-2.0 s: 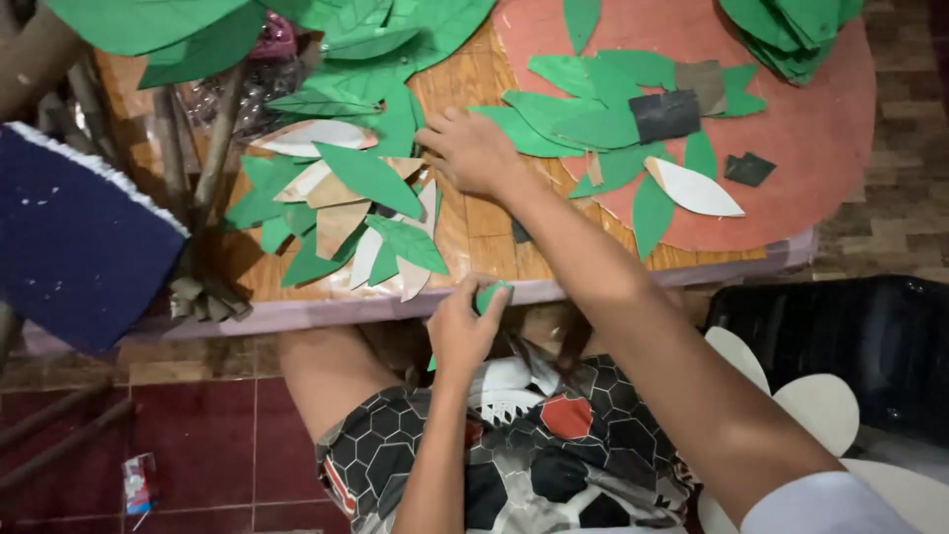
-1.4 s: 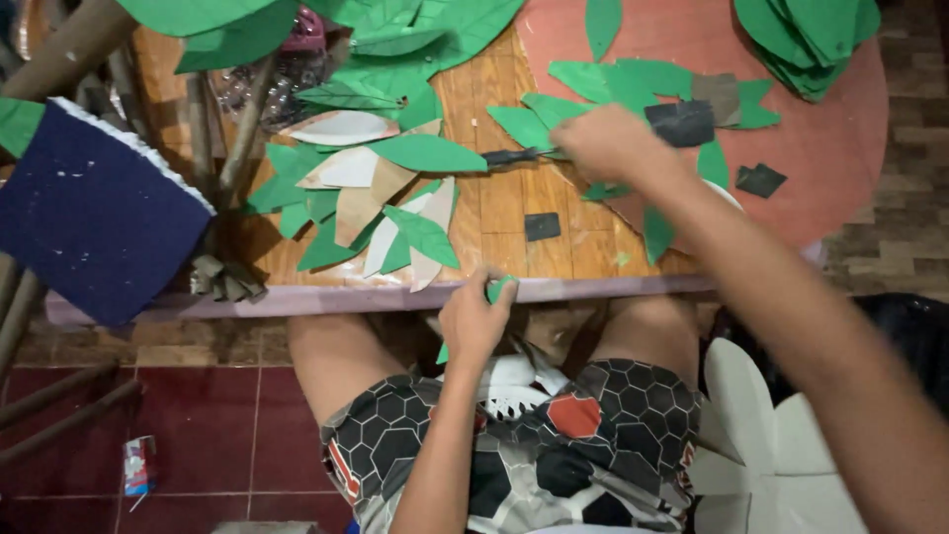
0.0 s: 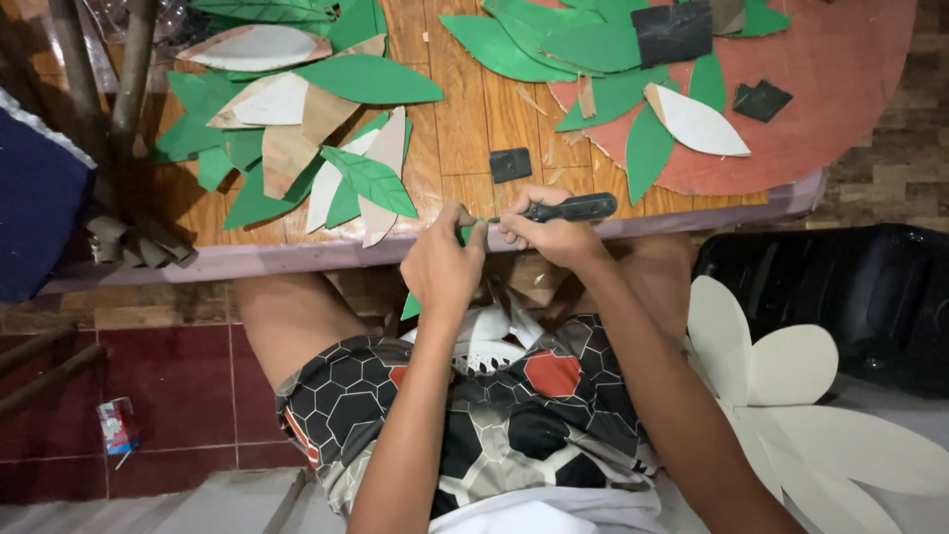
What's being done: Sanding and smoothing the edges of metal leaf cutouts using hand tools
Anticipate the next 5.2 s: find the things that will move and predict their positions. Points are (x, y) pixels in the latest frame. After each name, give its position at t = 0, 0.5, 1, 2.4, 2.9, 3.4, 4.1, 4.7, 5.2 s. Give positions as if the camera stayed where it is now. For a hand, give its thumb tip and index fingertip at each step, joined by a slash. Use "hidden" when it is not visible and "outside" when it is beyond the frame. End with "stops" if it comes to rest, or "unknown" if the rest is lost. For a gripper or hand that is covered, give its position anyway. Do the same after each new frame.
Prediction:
green leaf cutout: (442, 267) (441, 268) (444, 266) (467, 260) stops
black-handled screwdriver: (560, 211) (561, 213) (525, 215) (552, 227) (536, 187) (531, 183) (524, 190) (528, 190) (512, 186)
right hand: (502, 219)/(508, 221) (505, 222)/(511, 224) (492, 219)/(503, 225) (531, 230)/(543, 228) (606, 130)/(570, 193) (571, 138)/(545, 195) (534, 150)/(533, 201) (528, 160)/(536, 204) (501, 175)/(518, 213)

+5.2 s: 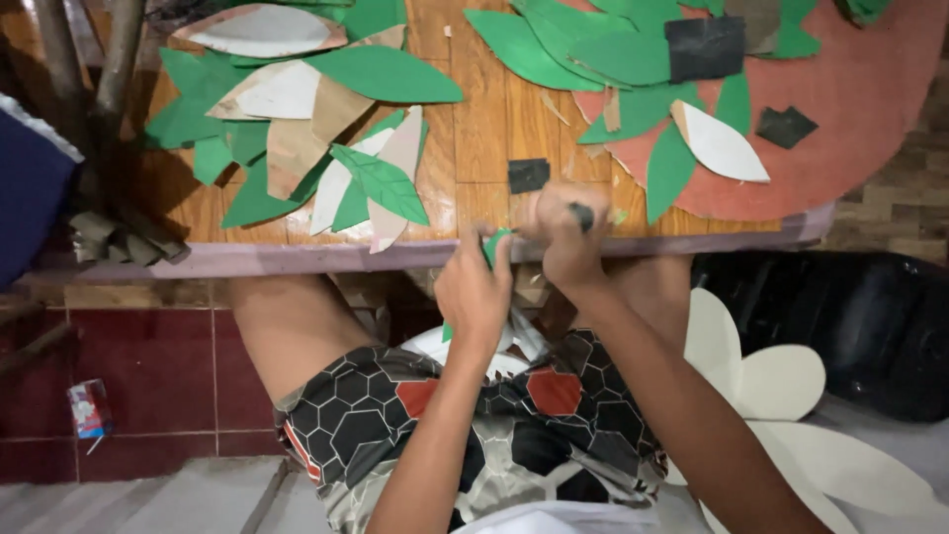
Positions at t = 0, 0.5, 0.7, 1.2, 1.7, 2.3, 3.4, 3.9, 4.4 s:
green leaf cutout: (480, 270) (481, 271) (484, 269) (471, 271) (479, 266) (511, 268) (496, 271) (494, 269) (497, 284)
black-handled screwdriver: (555, 223) (552, 207) (556, 218) (558, 233) (553, 205) (605, 199) (572, 182) stops
small black sandpaper piece: (528, 175) (528, 175) (528, 175) (528, 175) (528, 175) (528, 175) (586, 126) (529, 250) (522, 266)
left hand: (508, 240)/(490, 234) (504, 244)/(491, 234) (508, 247)/(496, 236) (503, 236)/(494, 218) (505, 241)/(486, 238) (534, 258)/(524, 245) (515, 256)/(505, 249) (517, 257)/(506, 252) (524, 273)/(516, 264)
right hand: (533, 199)/(546, 239) (573, 173)/(581, 210) (547, 195)/(558, 227) (551, 213)/(559, 241) (553, 150)/(566, 187) (668, 160)/(620, 184) (584, 130)/(596, 126) (530, 254)/(509, 230) (538, 271)/(507, 237)

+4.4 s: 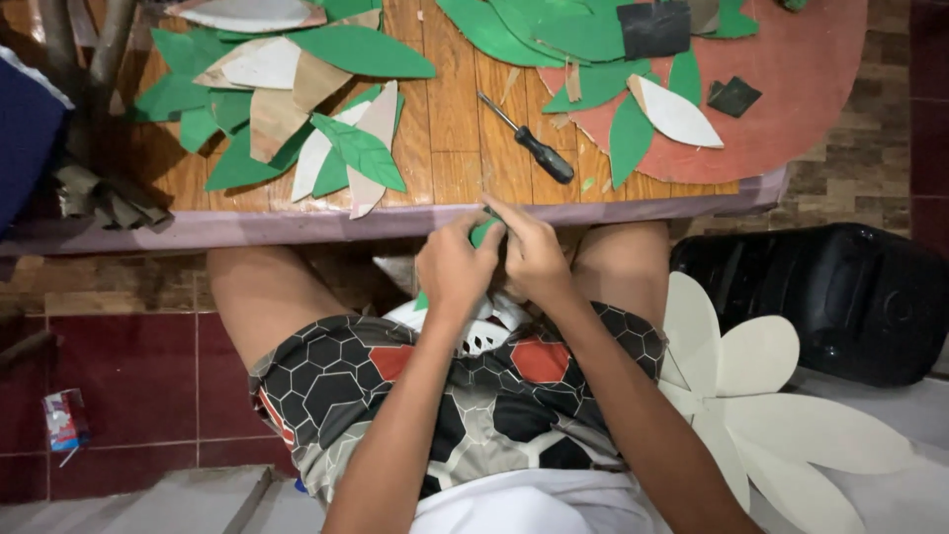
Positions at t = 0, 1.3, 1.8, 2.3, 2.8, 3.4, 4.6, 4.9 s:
green leaf cutout: (474, 243) (436, 225) (461, 228) (476, 232) (475, 232) (486, 243) (472, 240) (471, 243)
small black sandpaper piece: (497, 220) (527, 212) (500, 216) (502, 212) (497, 210) (514, 214) (496, 204) (493, 203)
left hand: (499, 229)/(492, 225) (458, 204)/(447, 203) (483, 217)/(472, 210) (496, 220)/(490, 218) (492, 217)/(483, 218) (508, 232)/(493, 228) (481, 211)/(478, 210) (472, 218)/(472, 214)
right hand: (513, 226)/(481, 194) (525, 216)/(527, 190) (516, 226)/(489, 194) (519, 230)/(498, 192) (508, 222)/(491, 189) (516, 225)/(511, 198) (521, 215)/(495, 194) (519, 223)/(496, 200)

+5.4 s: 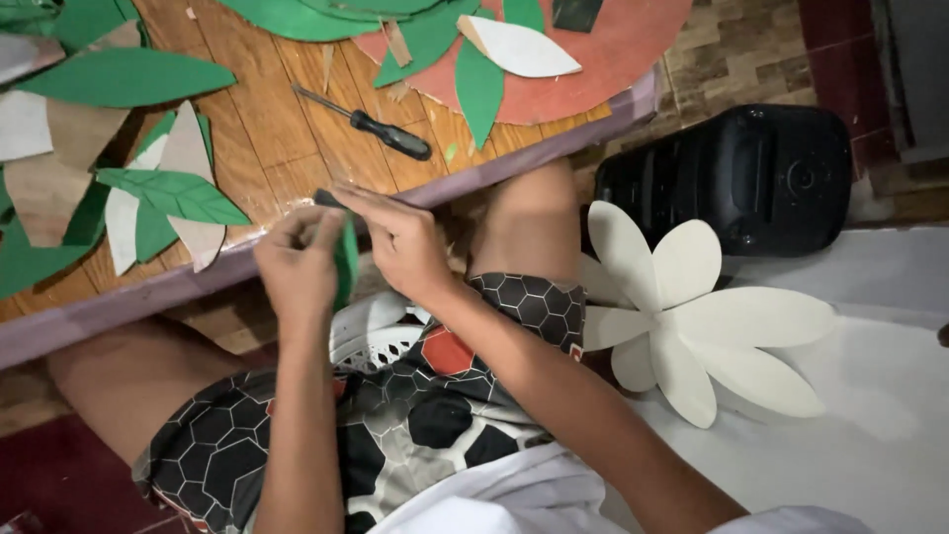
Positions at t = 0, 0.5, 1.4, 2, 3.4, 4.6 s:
small black sandpaper piece: (328, 199) (332, 203) (389, 186) (402, 187) (424, 189) (415, 196)
left hand: (336, 219)/(336, 215) (355, 225)/(354, 220) (346, 212)/(341, 201) (328, 206)/(341, 202) (341, 208)/(354, 207) (283, 195)/(336, 252)
right hand: (367, 204)/(330, 189) (370, 207)/(332, 193) (398, 196)/(381, 172) (407, 184)/(402, 183) (420, 169)/(426, 186) (407, 178)/(416, 192)

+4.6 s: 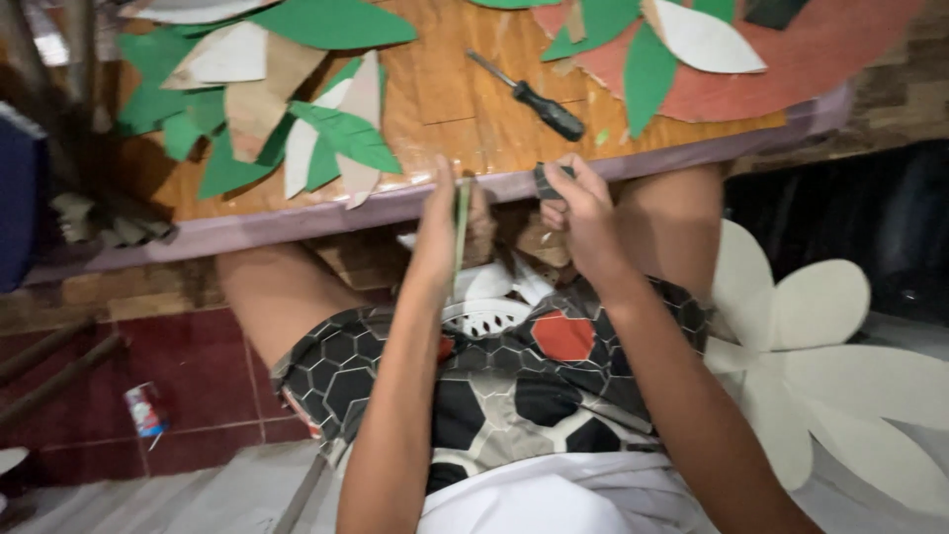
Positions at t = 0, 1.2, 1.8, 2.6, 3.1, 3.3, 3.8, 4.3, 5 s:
green leaf cutout: (461, 234) (487, 239) (496, 232) (477, 228) (461, 218) (464, 225) (453, 220) (451, 214) (459, 221)
small black sandpaper piece: (552, 181) (503, 222) (511, 217) (492, 239) (473, 234) (478, 235) (468, 267) (479, 285) (463, 243)
left hand: (435, 155)/(467, 222) (492, 174)/(512, 195) (487, 173)/(516, 214) (457, 170)/(479, 195) (438, 151)/(462, 182) (438, 162)/(465, 193) (429, 164)/(448, 197) (420, 158)/(440, 191) (425, 161)/(446, 185)
right hand: (549, 160)/(553, 176) (492, 212)/(508, 203) (495, 205)/(514, 204) (481, 234)/(500, 233) (463, 222)/(480, 215) (464, 233)/(486, 234) (455, 264)/(480, 259) (459, 287)/(483, 284) (449, 238)/(478, 236)

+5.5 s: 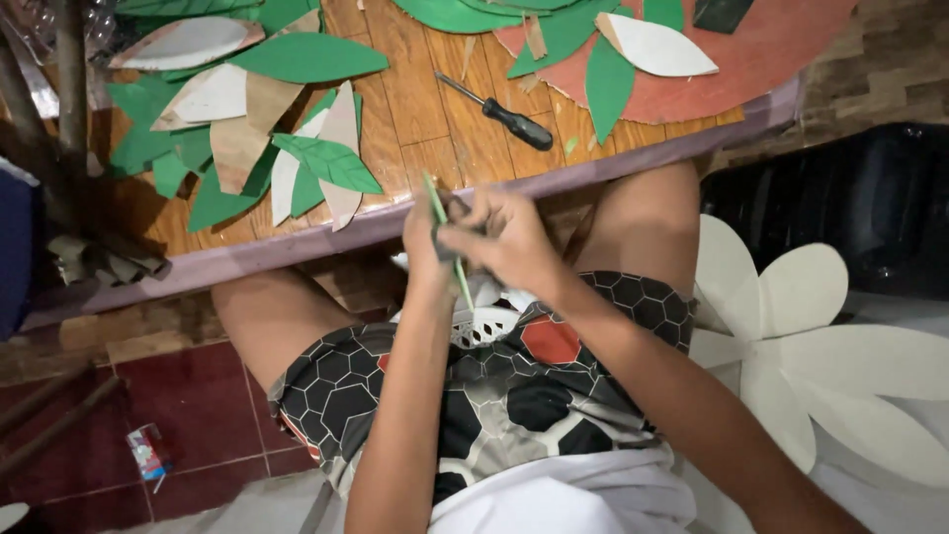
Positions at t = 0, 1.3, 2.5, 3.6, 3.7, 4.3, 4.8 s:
green leaf cutout: (451, 240) (467, 227) (477, 254) (485, 256) (484, 265) (484, 265) (485, 256)
small black sandpaper piece: (449, 242) (496, 246) (498, 213) (503, 197) (506, 201) (505, 200) (505, 223)
left hand: (420, 185)/(446, 200) (450, 185)/(475, 160) (468, 195)/(474, 204) (474, 200)/(481, 208) (473, 194)/(479, 207) (476, 198)/(479, 214) (475, 190)/(483, 205)
right hand: (439, 242)/(466, 240) (472, 265)/(472, 227) (472, 207)/(489, 212) (483, 185)/(502, 195) (484, 181)/(503, 196) (486, 182)/(502, 192) (482, 213)/(500, 220)

